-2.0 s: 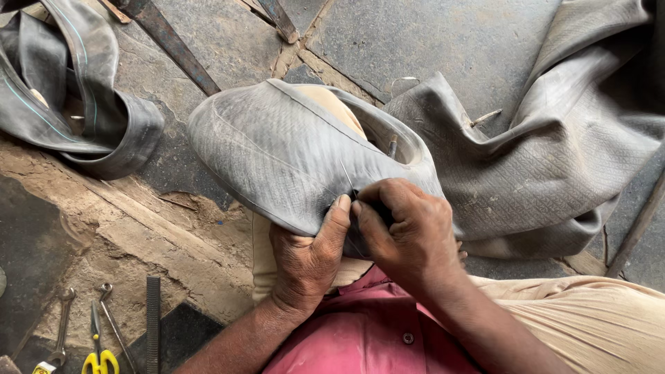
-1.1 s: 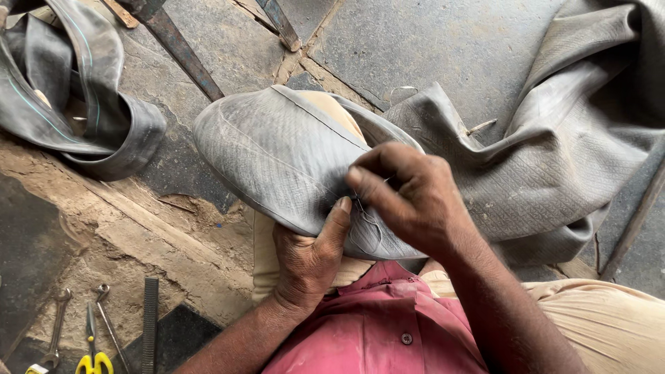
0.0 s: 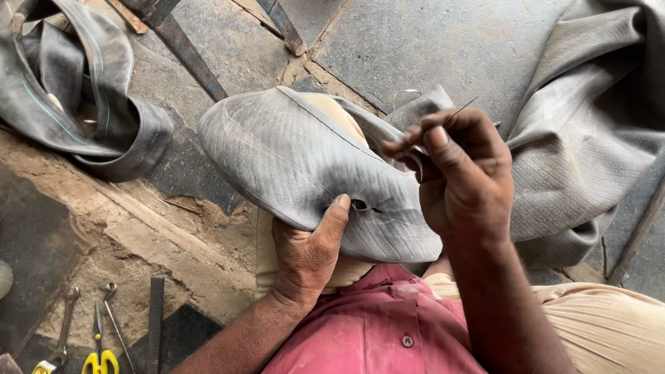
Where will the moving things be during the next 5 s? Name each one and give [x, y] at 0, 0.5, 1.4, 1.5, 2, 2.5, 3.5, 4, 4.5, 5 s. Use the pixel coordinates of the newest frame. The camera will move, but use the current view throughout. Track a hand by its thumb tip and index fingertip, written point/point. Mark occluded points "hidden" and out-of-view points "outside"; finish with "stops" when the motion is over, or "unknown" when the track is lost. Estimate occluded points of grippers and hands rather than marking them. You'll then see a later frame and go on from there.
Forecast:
grey rubber inner tube with a tear: [316, 169] [317, 168] [324, 180] stops
sewing needle with thread: [457, 112] [399, 143] [383, 167] [385, 166] [386, 165] [400, 152] [436, 171] [464, 186] [473, 169] [456, 182]
left hand: [344, 202]/[337, 190] [352, 206]/[348, 190] [376, 194]/[368, 177] [375, 189]/[365, 181] [373, 190]/[362, 172] [350, 185]/[341, 183] [438, 210]/[417, 230] [435, 188]/[410, 198] [373, 141]/[362, 136] [435, 203]/[425, 192]
right hand: [436, 136]/[429, 132] [402, 150]/[395, 143] [405, 155]/[398, 149] [407, 155]/[400, 149] [407, 153]/[400, 149] [425, 144]/[415, 139] [608, 186]/[595, 186] [565, 146]/[563, 144] [492, 168]/[498, 148] [438, 206]/[425, 174]

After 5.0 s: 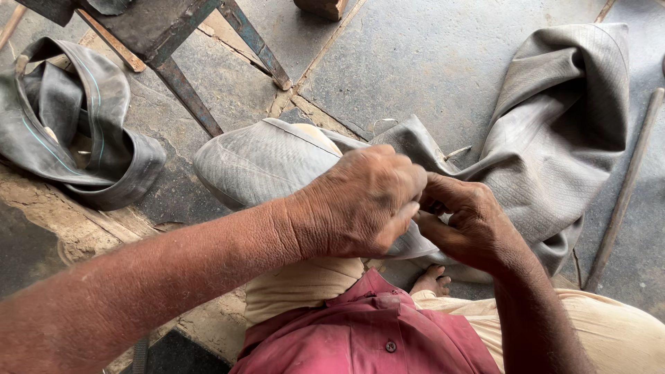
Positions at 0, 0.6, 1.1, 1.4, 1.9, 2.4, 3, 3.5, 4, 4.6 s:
grey rubber inner tube with a tear: [301, 179] [301, 179] [301, 179] [301, 179] [352, 214] [366, 204] [350, 206] [343, 193] [329, 180] [323, 180]
sewing needle with thread: [431, 194] [419, 207] [416, 202] [391, 223] [391, 238] [380, 265] [357, 265] [387, 216] [380, 208] [376, 208]
left hand: [413, 212]/[403, 202] [372, 166]/[359, 159] [372, 182]/[350, 176] [335, 262]/[302, 276] [340, 219]/[319, 253] [299, 215]/[277, 254] [336, 212]/[331, 222] [343, 219]/[343, 214] [341, 224]/[342, 227] [338, 227]/[341, 226]
right hand: [419, 218]/[405, 189] [416, 197]/[400, 176] [418, 171]/[412, 169] [389, 190]/[386, 188] [390, 204]/[388, 202] [375, 229]/[372, 227] [354, 238]/[353, 236] [424, 198]/[418, 193] [419, 194]/[414, 189] [412, 194]/[410, 188]

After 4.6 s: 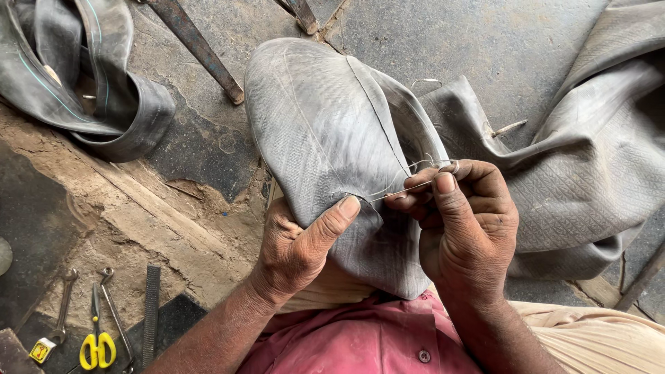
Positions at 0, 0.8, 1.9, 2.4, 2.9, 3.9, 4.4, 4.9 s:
grey rubber inner tube with a tear: [340, 159] [339, 161] [339, 161] [337, 162] [334, 164] [335, 161] [337, 165] [335, 173]
sewing needle with thread: [400, 192] [393, 191] [388, 189] [393, 187] [394, 194] [389, 187] [378, 189] [359, 203]
left hand: [353, 210]/[356, 209] [355, 214]/[353, 206] [355, 212]/[353, 210] [357, 211]/[351, 205] [355, 214]/[350, 202] [356, 211]/[351, 205] [352, 210]/[352, 205] [342, 199]/[351, 186]
right hand: [449, 181]/[446, 172] [435, 174]/[428, 172] [425, 167]/[423, 166] [433, 173]/[432, 169] [437, 188]/[445, 177] [423, 170]/[420, 165] [406, 165]/[404, 166] [389, 184]/[382, 178]

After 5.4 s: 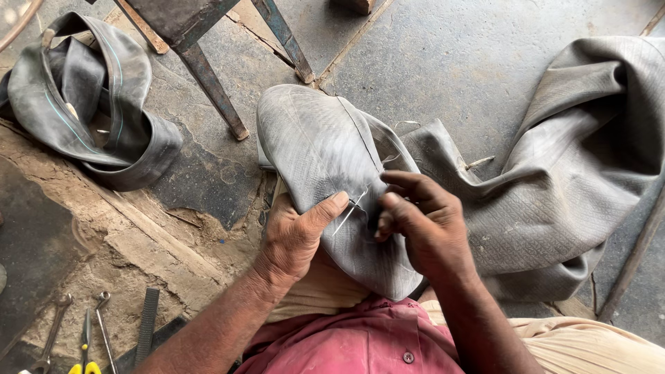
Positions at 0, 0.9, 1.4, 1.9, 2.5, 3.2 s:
sewing needle with thread: [348, 214] [350, 234] [352, 259] [396, 197] [386, 251] [396, 237]
left hand: [341, 201]/[340, 183] [344, 215]/[350, 217] [344, 214]/[350, 221] [345, 213]/[346, 213] [345, 212]/[343, 212] [345, 213]/[350, 208]
right hand: [391, 199]/[384, 179] [367, 248]/[348, 225] [359, 259]/[354, 240] [414, 190]/[409, 183] [398, 248]/[392, 243] [414, 241]/[409, 230]

